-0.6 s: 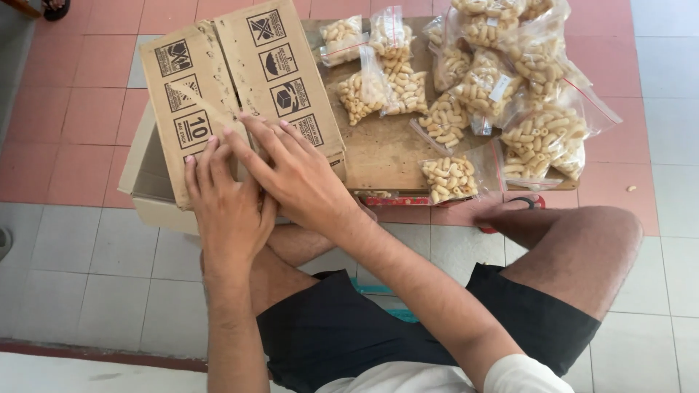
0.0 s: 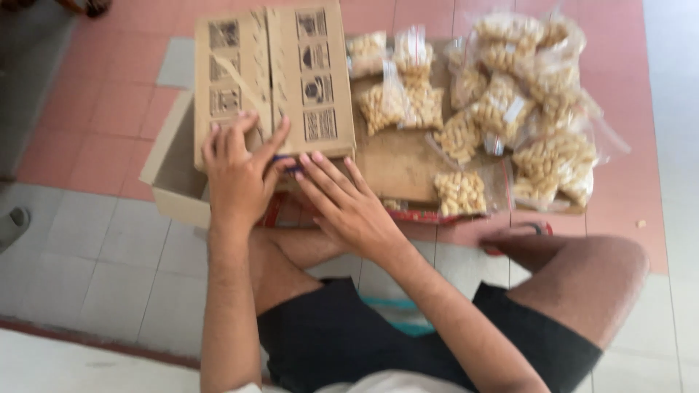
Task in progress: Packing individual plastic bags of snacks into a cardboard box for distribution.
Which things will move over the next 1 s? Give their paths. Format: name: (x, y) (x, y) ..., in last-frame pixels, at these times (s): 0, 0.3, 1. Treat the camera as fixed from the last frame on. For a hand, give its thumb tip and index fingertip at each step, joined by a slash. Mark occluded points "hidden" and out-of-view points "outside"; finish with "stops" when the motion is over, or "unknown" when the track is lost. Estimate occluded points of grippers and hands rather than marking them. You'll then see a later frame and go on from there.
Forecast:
closed brown cardboard box: (273, 90) (277, 92) (288, 80)
right hand: (316, 215)/(295, 173) (339, 212)/(333, 205) (452, 278)/(446, 275)

